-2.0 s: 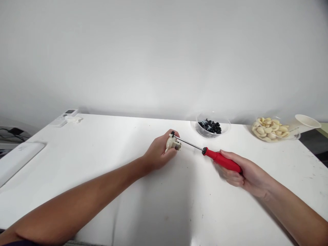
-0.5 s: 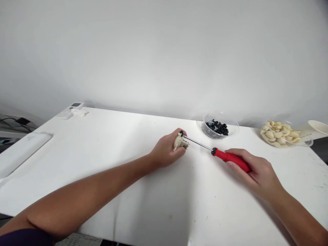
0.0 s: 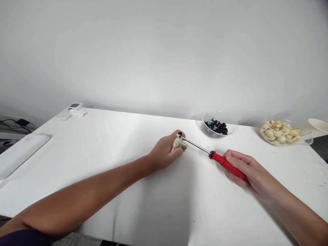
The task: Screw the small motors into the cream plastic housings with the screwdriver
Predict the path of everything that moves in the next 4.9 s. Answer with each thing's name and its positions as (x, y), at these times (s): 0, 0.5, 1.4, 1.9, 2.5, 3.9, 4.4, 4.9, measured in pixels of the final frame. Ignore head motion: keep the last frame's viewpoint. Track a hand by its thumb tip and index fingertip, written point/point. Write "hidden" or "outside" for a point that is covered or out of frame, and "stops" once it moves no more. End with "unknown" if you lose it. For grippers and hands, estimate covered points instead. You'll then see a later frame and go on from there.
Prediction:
red-handled screwdriver: (219, 159) (219, 156) (202, 153) (203, 150) (208, 150) stops
cream plastic motor housing: (178, 143) (178, 140) (196, 161) (199, 160) (199, 159) outside hidden hidden
left hand: (179, 151)/(184, 145) (180, 148)/(184, 137) (204, 189)/(203, 152) (201, 173)/(206, 151) (202, 170)/(204, 152) (196, 151)/(200, 143) (196, 154)/(200, 146) (196, 159)/(201, 146)
right hand: (224, 156)/(229, 170) (227, 153)/(229, 169) (209, 166)/(206, 161) (211, 168)/(207, 164) (211, 167)/(211, 165) outside outside unknown

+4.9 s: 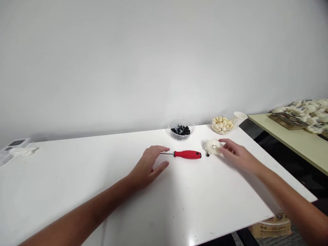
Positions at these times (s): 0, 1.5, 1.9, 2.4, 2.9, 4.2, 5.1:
red-handled screwdriver: (182, 154) (182, 154) (182, 154) (198, 180) (203, 128) (200, 141) (201, 143)
left hand: (167, 163)/(170, 152) (164, 165)/(167, 157) (166, 164)/(167, 155) (165, 162)/(167, 159) (165, 164)/(167, 160) (167, 163)/(168, 163) (168, 163)/(167, 165)

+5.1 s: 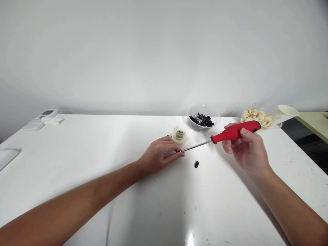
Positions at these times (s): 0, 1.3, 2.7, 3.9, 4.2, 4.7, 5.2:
red-handled screwdriver: (222, 137) (224, 136) (234, 132) (231, 134) (229, 134) stops
small black cylindrical part: (197, 164) (197, 164) (197, 164) (181, 150) (181, 149) (178, 147) (179, 146)
tiny silver screw: (182, 152) (182, 149) (194, 148) (186, 150) (186, 151) (182, 148) (182, 147)
left hand: (183, 155)/(182, 156) (183, 153)/(182, 155) (188, 192)/(202, 169) (182, 147)/(187, 152) (181, 146)/(183, 150) (179, 142)/(180, 148) (180, 143)/(178, 148)
right hand: (238, 129)/(226, 129) (239, 129)/(228, 131) (250, 125)/(237, 126) (249, 125)/(236, 128) (248, 127)/(236, 127) (246, 127)/(234, 127) (245, 127)/(232, 128)

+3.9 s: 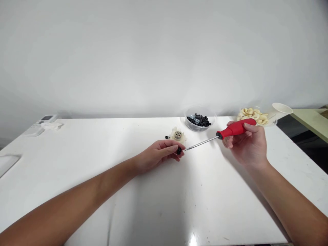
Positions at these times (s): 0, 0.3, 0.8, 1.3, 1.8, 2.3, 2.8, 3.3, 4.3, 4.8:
red-handled screwdriver: (227, 133) (225, 133) (225, 132) (223, 133) (223, 133) (223, 136) (222, 134) (220, 135) (217, 134) (215, 134)
small black cylindrical part: (179, 150) (179, 149) (176, 147) (177, 147) (178, 147) (177, 147) (177, 147) (177, 147) (174, 144) (172, 142)
tiny silver screw: (184, 150) (184, 151) (181, 148) (181, 147) (180, 147) (179, 147) (179, 146) (179, 147) (177, 145) hidden
left hand: (180, 148)/(186, 152) (179, 146)/(181, 150) (177, 142)/(178, 148) (178, 143)/(176, 149) (178, 144)/(177, 149) (178, 142)/(174, 149) (178, 142)/(174, 148) (178, 142)/(174, 147) (176, 139)/(172, 145) (174, 137)/(171, 142)
right hand: (243, 124)/(232, 127) (243, 126)/(231, 127) (241, 126)/(229, 126) (240, 126)/(227, 127) (239, 126)/(227, 127) (238, 127)/(233, 136) (253, 123)/(232, 127) (238, 122)/(235, 123) (243, 125)/(233, 123) (238, 124)/(233, 130)

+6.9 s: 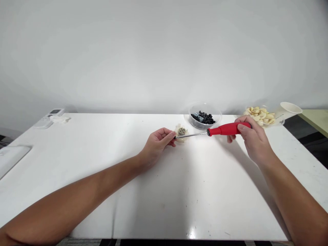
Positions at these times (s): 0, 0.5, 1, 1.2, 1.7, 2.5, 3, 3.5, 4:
red-handled screwdriver: (217, 131) (223, 130) (229, 129) (231, 128) (230, 134) (225, 134) (223, 136) (222, 137) (220, 138)
small black cylindrical part: (175, 137) (175, 137) (175, 137) (176, 136) (173, 135) (169, 132) (170, 143) (171, 143) (173, 142)
left hand: (178, 133)/(175, 137) (178, 133)/(174, 138) (177, 133)/(174, 138) (176, 132)/(173, 137) (172, 128)/(170, 128) (170, 133)/(169, 132) (171, 146)/(173, 144) (171, 145)/(172, 144) (174, 145)/(173, 143)

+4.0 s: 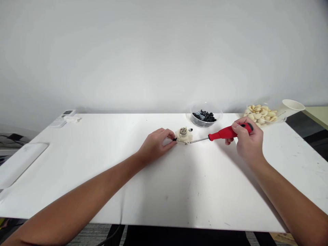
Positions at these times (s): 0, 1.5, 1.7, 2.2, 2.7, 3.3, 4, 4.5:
red-handled screwdriver: (219, 135) (218, 129) stops
cream plastic motor housing: (184, 135) (177, 140) stops
small black cylindrical part: (175, 139) (170, 134) (171, 135) stops
left hand: (175, 142)/(175, 140) (169, 138)/(176, 131) (169, 139)/(176, 133) (170, 139)/(177, 134) (170, 139)/(177, 134) stops
right hand: (231, 125)/(235, 129) (237, 121)/(232, 125) (236, 122)/(231, 124) (235, 122)/(230, 125) (235, 122)/(230, 125) (235, 122)/(230, 124) (234, 124)/(235, 128) (236, 124)/(234, 125)

